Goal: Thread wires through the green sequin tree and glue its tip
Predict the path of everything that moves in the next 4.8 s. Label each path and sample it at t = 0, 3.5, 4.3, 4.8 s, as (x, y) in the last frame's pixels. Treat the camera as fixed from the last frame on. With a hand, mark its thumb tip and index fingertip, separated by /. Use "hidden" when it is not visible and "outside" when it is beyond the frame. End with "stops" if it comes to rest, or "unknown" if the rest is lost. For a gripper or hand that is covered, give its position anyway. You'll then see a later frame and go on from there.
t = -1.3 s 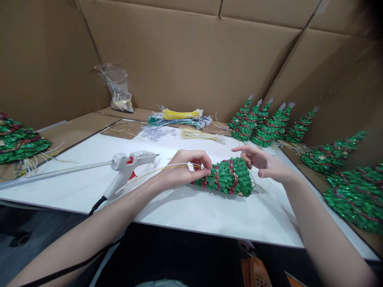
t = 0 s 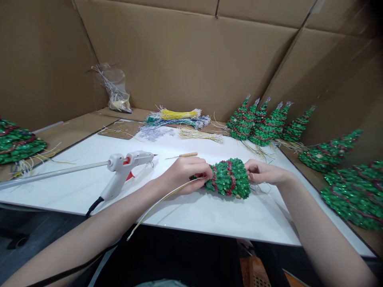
yellow and white wire pair: (163, 199) (187, 174) (190, 173) (192, 174)
left hand: (202, 177)/(207, 184) (207, 176)/(208, 173) stops
right hand: (248, 179)/(250, 186) (245, 182)/(220, 176) (245, 181)/(218, 172) (245, 182)/(219, 172)

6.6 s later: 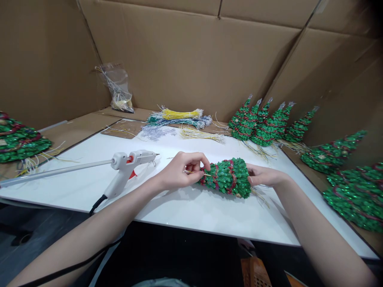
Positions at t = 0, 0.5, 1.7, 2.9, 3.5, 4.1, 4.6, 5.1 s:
left hand: (201, 174)/(208, 174) (206, 177)/(208, 175) (203, 173)/(208, 175) (194, 174)/(187, 181) (198, 177)/(193, 181) stops
right hand: (247, 182)/(221, 177) (247, 182)/(222, 179) (246, 181)/(223, 180) (248, 183)/(228, 185) (252, 185)/(234, 185) (254, 197)/(256, 186) (249, 186)/(250, 185) (248, 184)/(243, 186)

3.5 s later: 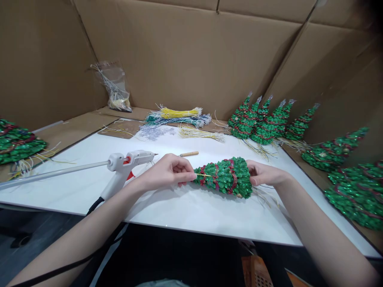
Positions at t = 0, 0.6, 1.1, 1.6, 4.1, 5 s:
right hand: (253, 185)/(234, 184) (256, 197)/(257, 185) (250, 186)/(251, 185) (249, 184)/(243, 186) (243, 185)/(234, 189) unknown

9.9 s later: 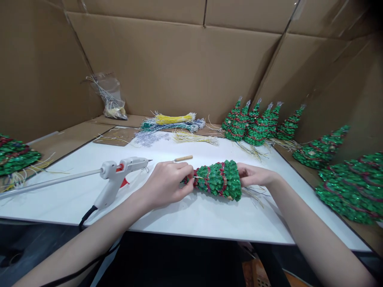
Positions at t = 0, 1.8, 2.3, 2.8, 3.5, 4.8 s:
white hot glue gun: (119, 171) (121, 170) (139, 185) (161, 192) stops
left hand: (190, 180)/(189, 183) (131, 182)/(117, 190) (150, 198)/(155, 191) (163, 205)/(162, 202) stops

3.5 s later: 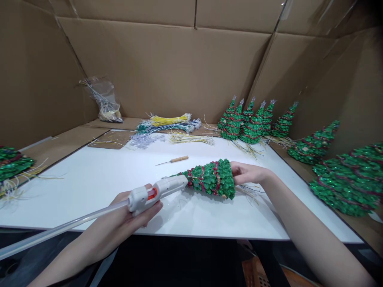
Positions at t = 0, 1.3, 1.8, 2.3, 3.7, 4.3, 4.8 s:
white hot glue gun: (154, 193) (155, 194) (154, 195) (158, 196) (160, 200) stops
left hand: (156, 206)/(155, 203) (155, 208)/(155, 201) (155, 212)/(153, 204) (164, 205)/(161, 213) (159, 211)/(152, 217) (159, 213)/(152, 219) (161, 213)/(154, 220)

